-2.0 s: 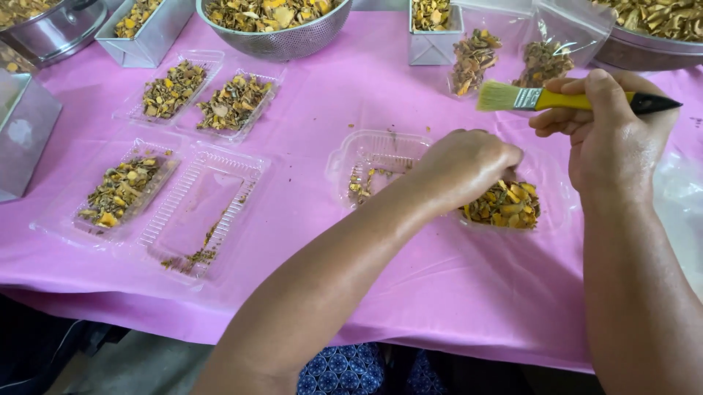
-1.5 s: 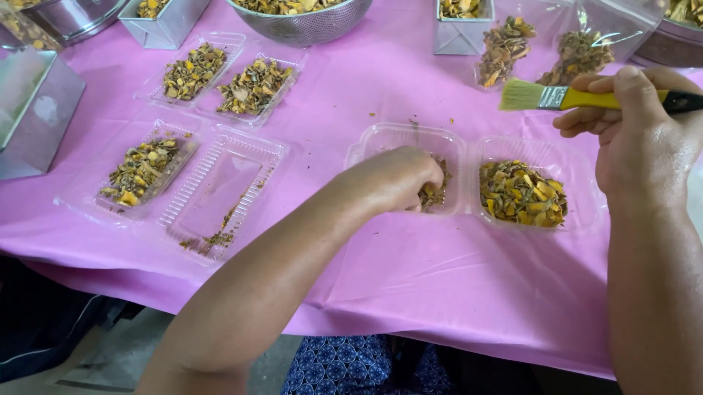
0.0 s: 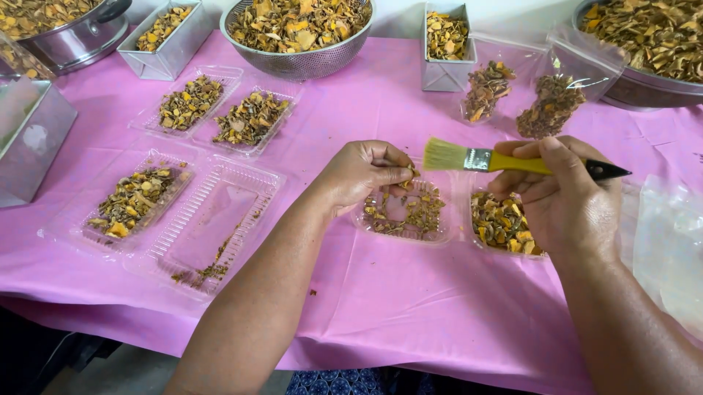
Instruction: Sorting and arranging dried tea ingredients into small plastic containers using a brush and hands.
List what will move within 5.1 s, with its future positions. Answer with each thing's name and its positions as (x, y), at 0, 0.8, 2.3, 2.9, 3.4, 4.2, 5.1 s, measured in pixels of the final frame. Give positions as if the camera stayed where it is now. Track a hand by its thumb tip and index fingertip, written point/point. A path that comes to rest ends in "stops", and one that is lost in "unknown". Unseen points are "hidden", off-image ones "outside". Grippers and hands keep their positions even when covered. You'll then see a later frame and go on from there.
yellow-handled paintbrush: (521, 163) (493, 183) (505, 173) (478, 189) (514, 176) (518, 156) (573, 139)
left hand: (410, 176)/(408, 168) (403, 160)/(407, 152) (403, 158)/(406, 149) (404, 165)/(405, 155) (406, 164)/(411, 158) (410, 162)/(415, 157) (459, 185)/(466, 182)
right hand: (534, 145)/(511, 159) (503, 176)/(482, 180) (517, 169)/(498, 167) (491, 178)/(472, 184) (525, 161)/(509, 175) (538, 143)/(513, 149) (590, 122)/(563, 128)

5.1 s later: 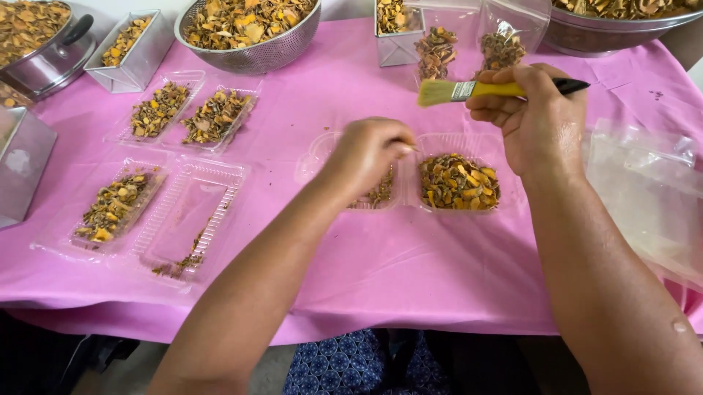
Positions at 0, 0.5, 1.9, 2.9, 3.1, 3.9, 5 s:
yellow-handled paintbrush: (500, 89) (507, 87) (495, 96) (490, 98) stops
left hand: (410, 150)/(416, 147) (455, 175)/(452, 172) (353, 182)/(360, 172) (351, 178)/(361, 182) (331, 183)/(343, 187) (340, 182)/(351, 181) (349, 180)/(354, 181)
right hand: (512, 70)/(489, 80) (520, 70)/(496, 82) (500, 76)/(480, 91) (497, 73)/(476, 88) (497, 74)/(475, 89) (496, 74)/(474, 90) (491, 80)/(471, 92)

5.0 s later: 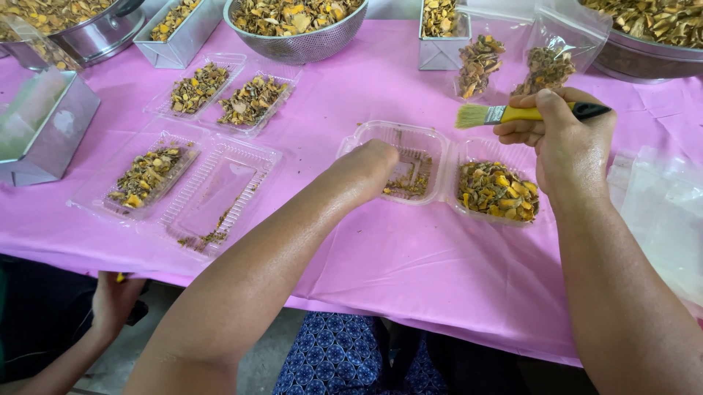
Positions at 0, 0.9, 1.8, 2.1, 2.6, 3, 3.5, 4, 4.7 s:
yellow-handled paintbrush: (531, 113) (483, 134) (491, 128) (484, 143) (487, 130) (479, 141) (511, 123) (584, 94) (585, 88)
pinch of dried tea pieces with a yellow bit: hidden (402, 154) (405, 151) (405, 152) (406, 151) (402, 150) (400, 145) (519, 166) hidden
left hand: (374, 180)/(379, 181) (401, 151)/(404, 143) (403, 149)/(404, 138) (404, 149)/(405, 138) (404, 148)/(405, 139) (402, 149)/(404, 139) (400, 148)/(403, 138) (507, 167)/(513, 172) (537, 168)/(541, 177)
right hand: (538, 95)/(514, 105) (495, 120)/(477, 127) (505, 117)/(485, 125) (495, 127)/(478, 139) (499, 117)/(479, 130) (489, 127)/(471, 138) (519, 103)/(503, 118) (604, 72)/(572, 80) (608, 69)/(583, 80)

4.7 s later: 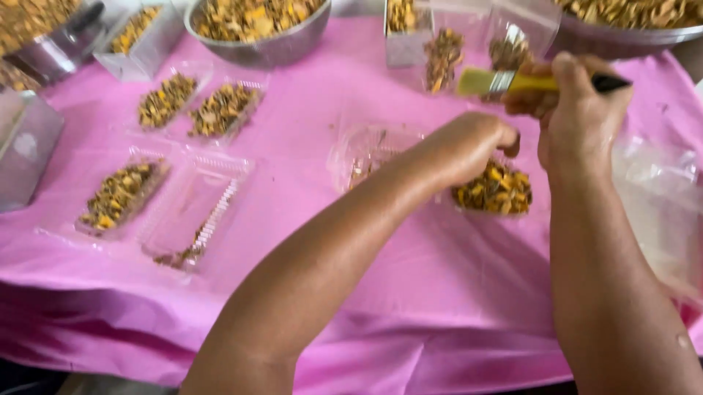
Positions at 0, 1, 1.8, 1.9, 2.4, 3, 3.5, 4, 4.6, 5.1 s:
yellow-handled paintbrush: (540, 82) (523, 96) (512, 100) (513, 101) (511, 102) (512, 100) (508, 104) (507, 104) (505, 104) (456, 125)
left hand: (503, 162)/(507, 171) (390, 178)/(383, 175) (374, 196)/(372, 185) (380, 196)/(377, 193) (374, 195)/(375, 194) (369, 196)/(380, 198) (375, 200)/(382, 206) (376, 182)/(377, 180) (360, 182)/(372, 179) (372, 154)/(376, 141)
right hand: (560, 63)/(538, 75) (531, 74)/(508, 86) (521, 75)/(500, 93) (520, 76)/(499, 93) (518, 75)/(497, 93) (519, 77)/(498, 93) (513, 79)/(492, 97) (513, 79)/(493, 98) (510, 77)/(490, 96) (469, 108)/(453, 118)

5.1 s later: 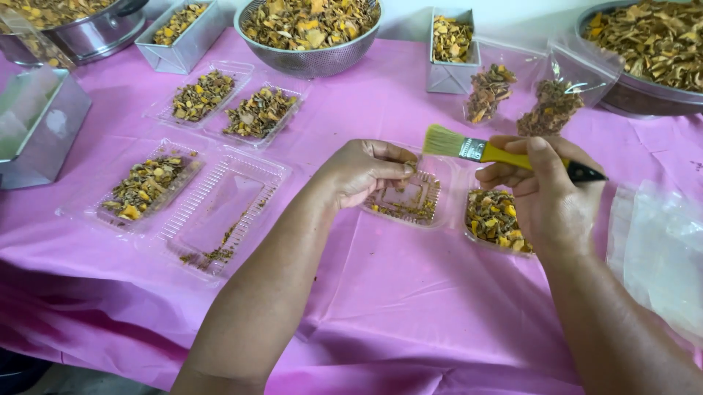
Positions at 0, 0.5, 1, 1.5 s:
yellow-handled paintbrush: (512, 158) (487, 173) (543, 146) (584, 134)
left hand: (408, 173)/(414, 161) (401, 163)/(405, 152) (413, 169)/(415, 158) (486, 206)/(500, 215)
right hand: (530, 144)/(509, 151) (505, 155)/(483, 167) (556, 131)/(537, 143) (597, 117)/(573, 124)

